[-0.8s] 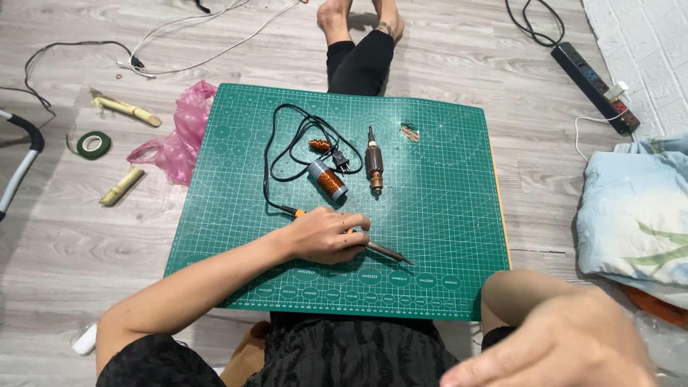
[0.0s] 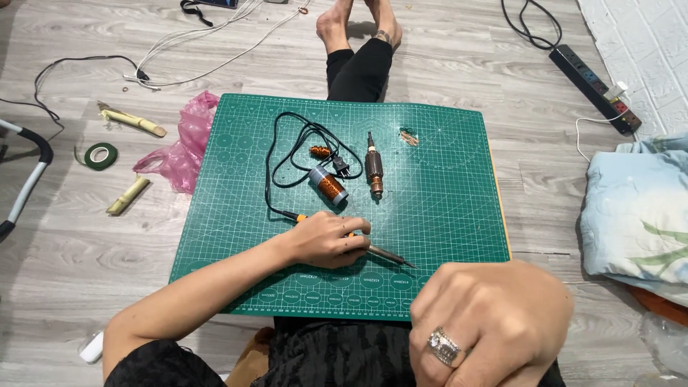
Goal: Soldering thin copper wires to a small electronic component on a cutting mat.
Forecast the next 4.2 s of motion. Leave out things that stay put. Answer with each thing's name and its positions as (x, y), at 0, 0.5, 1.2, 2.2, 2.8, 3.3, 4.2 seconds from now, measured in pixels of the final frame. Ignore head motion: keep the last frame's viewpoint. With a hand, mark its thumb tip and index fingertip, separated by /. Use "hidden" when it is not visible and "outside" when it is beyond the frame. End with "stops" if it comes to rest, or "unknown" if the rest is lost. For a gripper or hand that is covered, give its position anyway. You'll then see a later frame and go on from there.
right hand: outside outside/(461, 365) (429, 379)/(484, 370) outside/(448, 366) (443, 383)/(462, 364) (450, 365)/(455, 352) (443, 128)/(442, 135)

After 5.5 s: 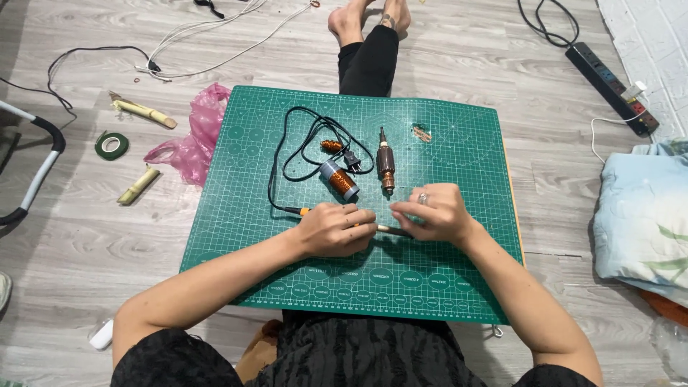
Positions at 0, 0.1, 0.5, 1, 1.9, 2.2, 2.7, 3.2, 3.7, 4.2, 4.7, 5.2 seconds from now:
soldering iron with black and orange handle: (359, 224) (358, 221) (342, 199) (346, 211) (362, 234) (348, 204) (357, 224) (364, 236) (354, 218) (338, 187) (360, 219) (365, 236)
left hand: (370, 229)/(373, 228) (370, 225)/(373, 225) (352, 196)/(362, 197) (358, 210)/(369, 213) (375, 234)/(376, 226) (360, 204)/(362, 203) (372, 223)/(374, 225) (378, 239)/(387, 208) (370, 219)/(368, 215) (348, 184)/(353, 184) (367, 220)/(374, 224) (371, 243)/(383, 200)
right hand: (396, 211)/(394, 210) (402, 207)/(404, 206) (403, 204)/(399, 205) (386, 206)/(371, 211) (406, 183)/(406, 186) (412, 187)/(404, 185) (385, 209)/(377, 210) (392, 197)/(404, 198) (401, 195)/(407, 197) (389, 205)/(379, 207) (385, 210)/(373, 215) (389, 195)/(392, 191)

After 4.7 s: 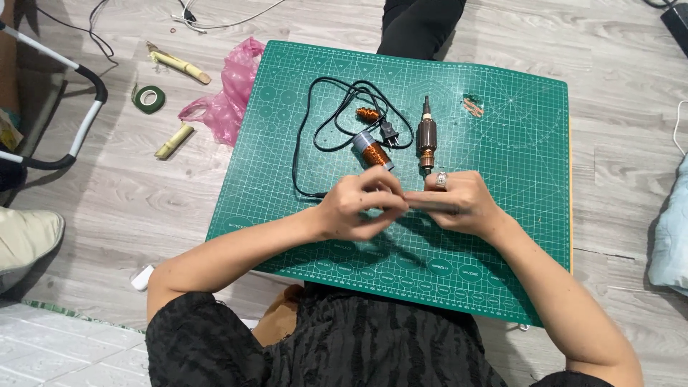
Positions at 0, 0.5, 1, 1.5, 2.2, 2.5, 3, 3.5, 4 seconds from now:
soldering iron with black and orange handle: (390, 202) (394, 220) (391, 214) (373, 180) (364, 165) (371, 168) (392, 212) (396, 220) (397, 218)
left hand: (397, 204)/(405, 209) (400, 228)/(417, 184) (399, 219)/(403, 206) (384, 182)/(385, 180) (374, 165)/(380, 160) (379, 171)/(385, 170) (401, 217)/(406, 219) (405, 228)/(404, 221) (402, 225)/(416, 196)
right hand: (419, 194)/(405, 198) (424, 178)/(428, 174) (422, 182)/(430, 181) (432, 173)/(431, 177) (430, 174)/(424, 177) (418, 184)/(411, 189) (408, 198)/(408, 193) (418, 183)/(428, 182) (419, 181)/(429, 180)

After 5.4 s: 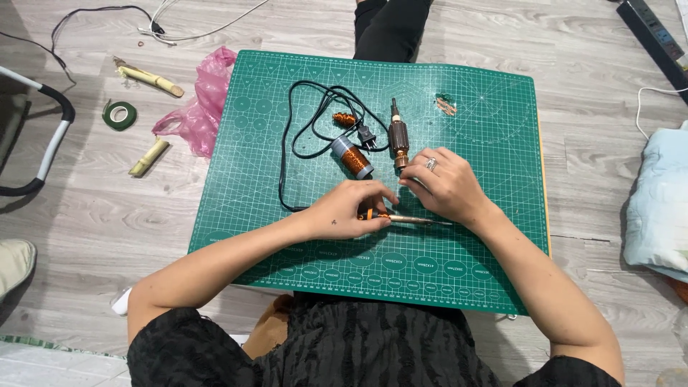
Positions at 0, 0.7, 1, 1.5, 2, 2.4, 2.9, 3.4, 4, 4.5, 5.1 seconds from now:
soldering iron with black and orange handle: (378, 216) (365, 205) (356, 195) (351, 185) (348, 180) (374, 198) (379, 218) (373, 223) (366, 238) stops
motor armature with copper windings: (399, 137) (399, 137) (399, 137) (399, 137) (399, 137) (399, 137) (399, 137) (401, 152) (394, 156) (397, 157) (414, 156)
left hand: (385, 221)/(392, 202) (373, 209)/(376, 204) (368, 192)/(374, 190) (363, 184)/(366, 182) (366, 176)/(367, 175) (377, 199)/(389, 203) (389, 226)/(389, 215) (388, 231)/(389, 210) (383, 245)/(382, 235) stops
right hand: (400, 174)/(405, 174) (405, 180)/(409, 180) (404, 179)/(404, 177) (410, 169)/(405, 172) (404, 180)/(395, 187) (403, 187)/(391, 193) (393, 188)/(403, 184) (394, 198)/(412, 195) (385, 213)/(409, 204) (400, 184)/(393, 192) (408, 172)/(400, 176)

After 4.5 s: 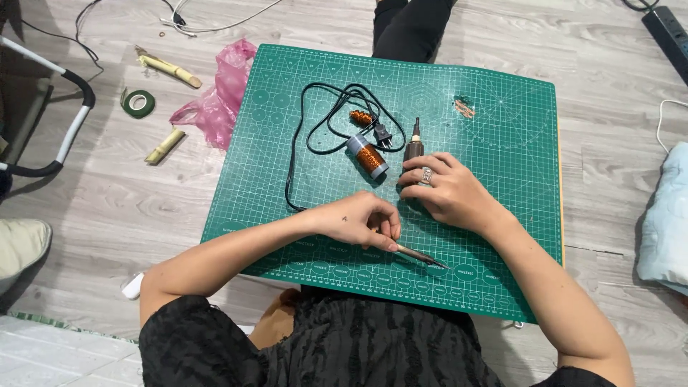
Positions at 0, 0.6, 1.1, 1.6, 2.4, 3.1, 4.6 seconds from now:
soldering iron with black and orange handle: (376, 239) (376, 237) (377, 235) (386, 224) (390, 254) (389, 244) (369, 198)
motor armature with copper windings: (413, 158) (430, 157) (436, 153) (430, 157) (439, 158) (449, 158) (431, 150)
left hand: (392, 249)/(390, 239) (392, 245)/(390, 236) (393, 244)/(390, 233) (402, 231)/(398, 215) (401, 269)/(404, 249) (402, 255)/(397, 240) (384, 197)/(376, 189)
right hand: (414, 185)/(407, 192) (423, 173)/(415, 177) (431, 181)/(420, 171) (431, 178)/(417, 180) (411, 165)/(409, 165) (430, 157)/(429, 155) (429, 158)/(410, 153)

